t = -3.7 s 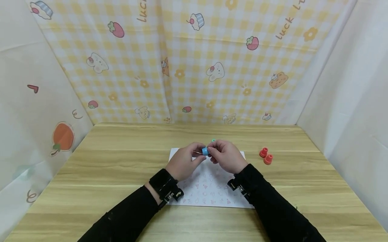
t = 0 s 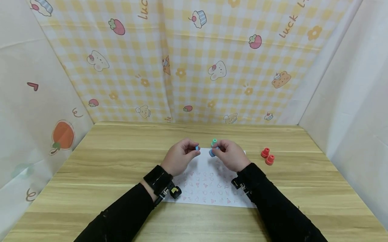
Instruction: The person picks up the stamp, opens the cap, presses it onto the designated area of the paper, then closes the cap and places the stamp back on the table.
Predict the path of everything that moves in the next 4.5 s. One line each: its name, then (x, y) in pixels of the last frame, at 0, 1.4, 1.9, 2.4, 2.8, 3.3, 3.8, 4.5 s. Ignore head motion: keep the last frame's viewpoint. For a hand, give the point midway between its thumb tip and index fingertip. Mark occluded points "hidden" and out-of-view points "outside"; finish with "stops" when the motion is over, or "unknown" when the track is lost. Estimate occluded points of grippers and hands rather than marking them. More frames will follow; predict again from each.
blue stamp: (212, 153) (214, 151) (213, 152) (213, 152) (213, 153) (212, 152) (220, 148) (211, 151)
right hand: (210, 151) (210, 160) (209, 162) (208, 162) (209, 162) (209, 162) (217, 149) (210, 151)

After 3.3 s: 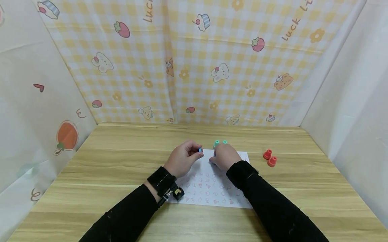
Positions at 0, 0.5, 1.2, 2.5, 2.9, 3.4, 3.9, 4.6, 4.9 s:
blue stamp: (215, 153) (223, 149) (214, 152) (211, 155) (222, 149) (256, 155) (266, 162) (269, 166) (270, 168)
left hand: (201, 153) (201, 154) (206, 155) (207, 158) (201, 154) (183, 152) (178, 154) stops
right hand: (211, 163) (219, 151) (213, 153) (209, 157) (222, 149) (254, 153) (263, 163) (267, 166) (269, 168)

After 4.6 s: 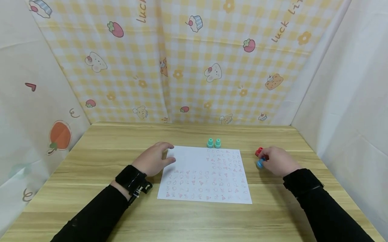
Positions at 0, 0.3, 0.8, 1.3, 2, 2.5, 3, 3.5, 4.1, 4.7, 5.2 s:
mint green stamp: (218, 143) (218, 143) (218, 143) (218, 143) (218, 143) (217, 143) (217, 143) (216, 143) (217, 138) (210, 144) (201, 151)
left hand: (171, 154) (172, 154) (173, 155) (174, 154) (175, 153) (176, 153) (176, 153) (176, 153) (180, 154) (185, 152) (190, 151)
right hand: (259, 163) (261, 165) (261, 166) (247, 152) (222, 141) (214, 141) (214, 141) (214, 141) (216, 139) (208, 146) (200, 152)

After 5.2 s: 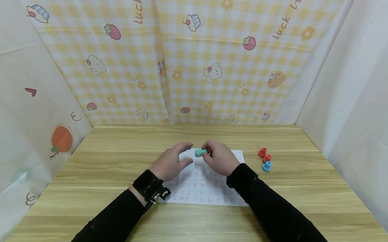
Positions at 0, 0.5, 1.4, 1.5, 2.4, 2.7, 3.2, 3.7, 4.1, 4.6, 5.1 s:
left hand: (191, 153) (195, 156) (195, 159) (195, 160) stops
right hand: (201, 154) (196, 160) (194, 160) stops

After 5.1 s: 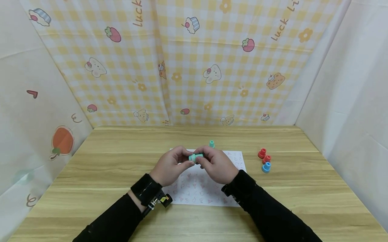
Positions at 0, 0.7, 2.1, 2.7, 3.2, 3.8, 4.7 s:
mint green stamp: (196, 157) (196, 157) (196, 158) (196, 158) (197, 157) (198, 157) (204, 159)
left hand: (192, 161) (192, 161) (192, 161) (191, 160) (190, 159) (188, 157) (186, 155)
right hand: (192, 159) (193, 159) (194, 159) (194, 159) (194, 158) (195, 159) (201, 161)

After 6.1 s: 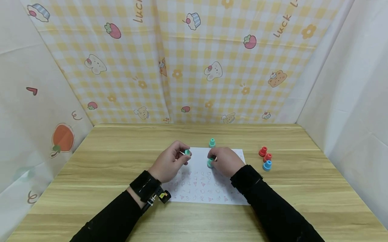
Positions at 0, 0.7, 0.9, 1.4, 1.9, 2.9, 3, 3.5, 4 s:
mint green stamp: (210, 162) (210, 163) (210, 163) (210, 163) (215, 150) (200, 157) stops
mint green stamp cap: (187, 153) (188, 153) (188, 152) (189, 154) (189, 155) (192, 157) stops
left hand: (188, 154) (188, 155) (189, 155) (189, 156) (189, 156) (193, 160) stops
right hand: (208, 163) (208, 163) (207, 163) (208, 162) (212, 152) (201, 160) (200, 161) stops

